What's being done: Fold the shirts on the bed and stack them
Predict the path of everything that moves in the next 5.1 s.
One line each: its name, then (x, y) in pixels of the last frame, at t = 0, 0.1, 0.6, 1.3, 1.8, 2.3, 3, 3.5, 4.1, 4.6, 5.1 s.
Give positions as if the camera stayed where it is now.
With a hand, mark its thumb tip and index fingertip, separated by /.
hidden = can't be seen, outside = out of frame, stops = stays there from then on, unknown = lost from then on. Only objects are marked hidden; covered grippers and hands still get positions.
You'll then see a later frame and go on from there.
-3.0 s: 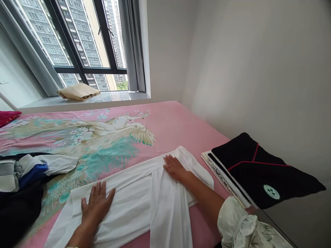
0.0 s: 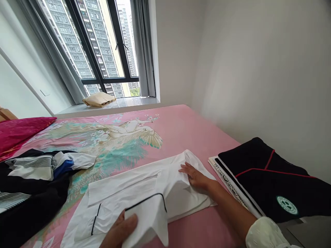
right hand: (190, 179)/(180, 172) (187, 174)/(180, 173) (179, 165)/(179, 168) (179, 167)/(180, 171) (180, 167)/(179, 168) (178, 163)/(179, 165) (145, 200)/(145, 188) (145, 192)/(140, 191) (160, 175)/(169, 165) (135, 197)/(138, 183) (102, 208)/(106, 194)

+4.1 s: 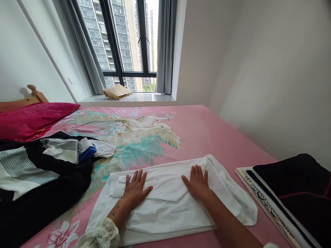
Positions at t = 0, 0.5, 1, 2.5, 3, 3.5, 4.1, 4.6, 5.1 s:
white collared shirt with black trim and green badge: (170, 198) (170, 198) (170, 198) (171, 207) (184, 205) (186, 203) (187, 200) stops
left hand: (151, 186)/(147, 172) (129, 184)/(128, 175) (85, 237)/(91, 214) (98, 195)/(117, 181) (139, 185)/(141, 177) (146, 198)/(146, 183) (157, 207)/(152, 183) (157, 206)/(153, 184) (160, 205)/(158, 186)
right hand: (182, 176)/(191, 166) (157, 193)/(159, 180) (128, 200)/(129, 186) (116, 188)/(121, 178) (131, 187)/(132, 176) (153, 176)/(147, 173) (133, 185)/(136, 174) (140, 188)/(146, 174) outside/(157, 243)

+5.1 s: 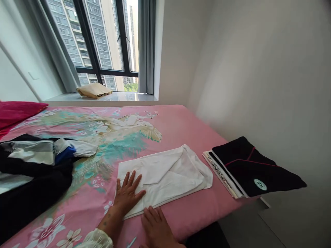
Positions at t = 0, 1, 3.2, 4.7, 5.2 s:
white collared shirt with black trim and green badge: (163, 179) (163, 177) (157, 198) hidden hidden
left hand: (143, 189)/(140, 175) (142, 187)/(139, 174) (98, 227)/(106, 232) (89, 233)/(101, 214) (118, 236)/(125, 227)
right hand: (139, 247)/(140, 216) (203, 170)/(197, 167) outside/(112, 231) unknown

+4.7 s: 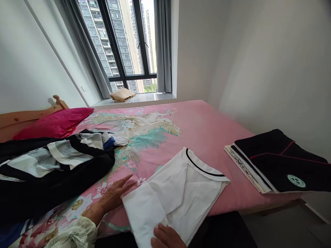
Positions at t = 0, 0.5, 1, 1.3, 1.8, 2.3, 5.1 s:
white collared shirt with black trim and green badge: hidden hidden (196, 172) (197, 172) (196, 174) (196, 177) (176, 181)
left hand: (129, 193)/(136, 183) (149, 196)/(153, 192) (182, 152)/(180, 158) (179, 153)/(179, 161) (179, 165)/(175, 168) (176, 165)/(172, 169) unknown

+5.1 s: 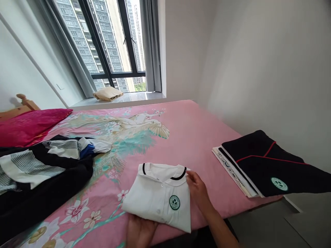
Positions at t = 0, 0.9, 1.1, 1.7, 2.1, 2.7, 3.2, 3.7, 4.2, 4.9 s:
right hand: (185, 178)/(185, 174) (184, 176)/(185, 168) (183, 174)/(184, 172) (185, 174)/(184, 173) (186, 171)/(186, 172) (186, 171)/(186, 170) (188, 171)/(186, 169) (187, 169)/(186, 168) (184, 168)/(183, 168) (170, 180)/(178, 168)

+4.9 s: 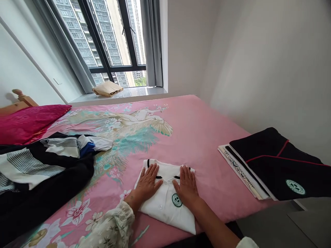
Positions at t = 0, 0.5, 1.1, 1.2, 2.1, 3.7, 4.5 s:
white collared shirt with black trim and green badge: (167, 193) (167, 193) (167, 193) (164, 193) (204, 180) (281, 157) (287, 160)
left hand: (161, 180)/(159, 166) (160, 207)/(156, 185) (145, 209)/(142, 192) (136, 203)/(132, 191) (181, 166)/(177, 165) (250, 131)/(247, 130) (249, 129)/(245, 126)
right hand: (174, 180)/(182, 167) (168, 197)/(179, 177) (175, 210)/(180, 189) (190, 202)/(193, 190) (249, 200)/(235, 184) outside/(319, 171) outside

